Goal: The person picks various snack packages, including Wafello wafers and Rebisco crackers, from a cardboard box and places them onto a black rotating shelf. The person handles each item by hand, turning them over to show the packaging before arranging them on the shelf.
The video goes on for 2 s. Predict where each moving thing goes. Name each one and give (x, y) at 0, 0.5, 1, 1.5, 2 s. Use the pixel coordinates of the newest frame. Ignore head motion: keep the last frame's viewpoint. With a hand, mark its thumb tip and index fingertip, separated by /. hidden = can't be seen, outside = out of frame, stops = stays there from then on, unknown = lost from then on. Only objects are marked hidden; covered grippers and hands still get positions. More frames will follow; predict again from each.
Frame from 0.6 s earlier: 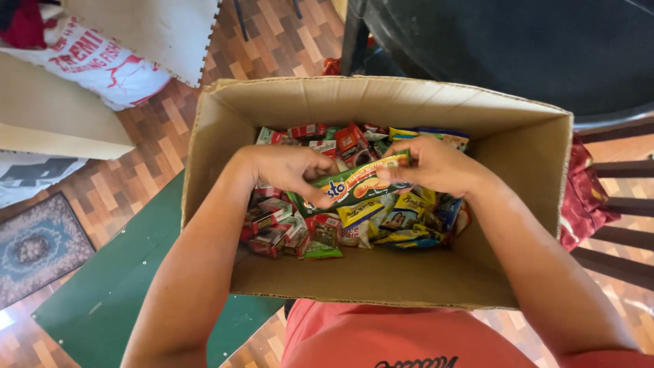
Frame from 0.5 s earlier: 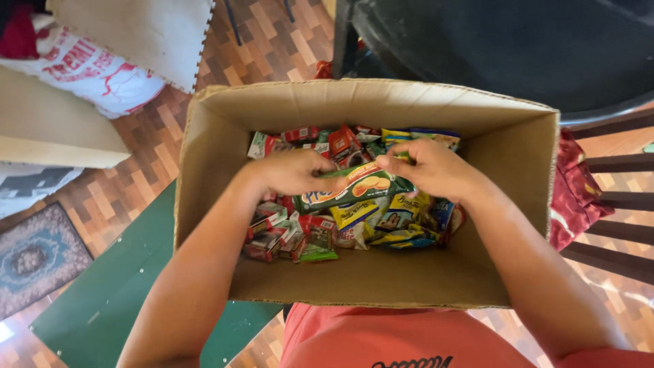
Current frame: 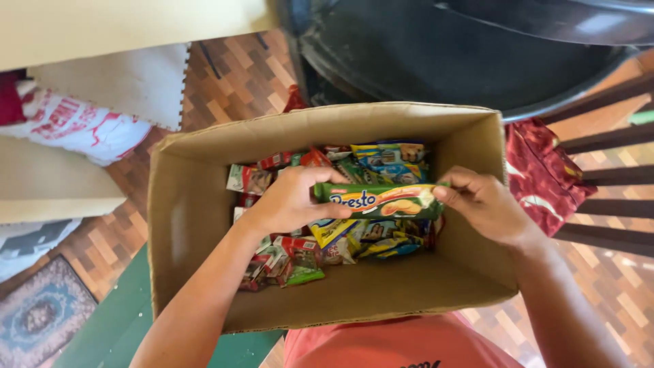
green Presto cookie packet: (379, 201) (409, 185) (439, 179) (420, 183) (439, 157)
left hand: (349, 217)/(349, 190) (376, 202)/(372, 182) (417, 207)/(413, 184) (366, 194)/(373, 174) (380, 180)/(385, 145)
right hand: (434, 189)/(434, 194) (462, 160)/(453, 169) (509, 151)/(490, 151) (468, 169)/(468, 151) (495, 159)/(504, 119)

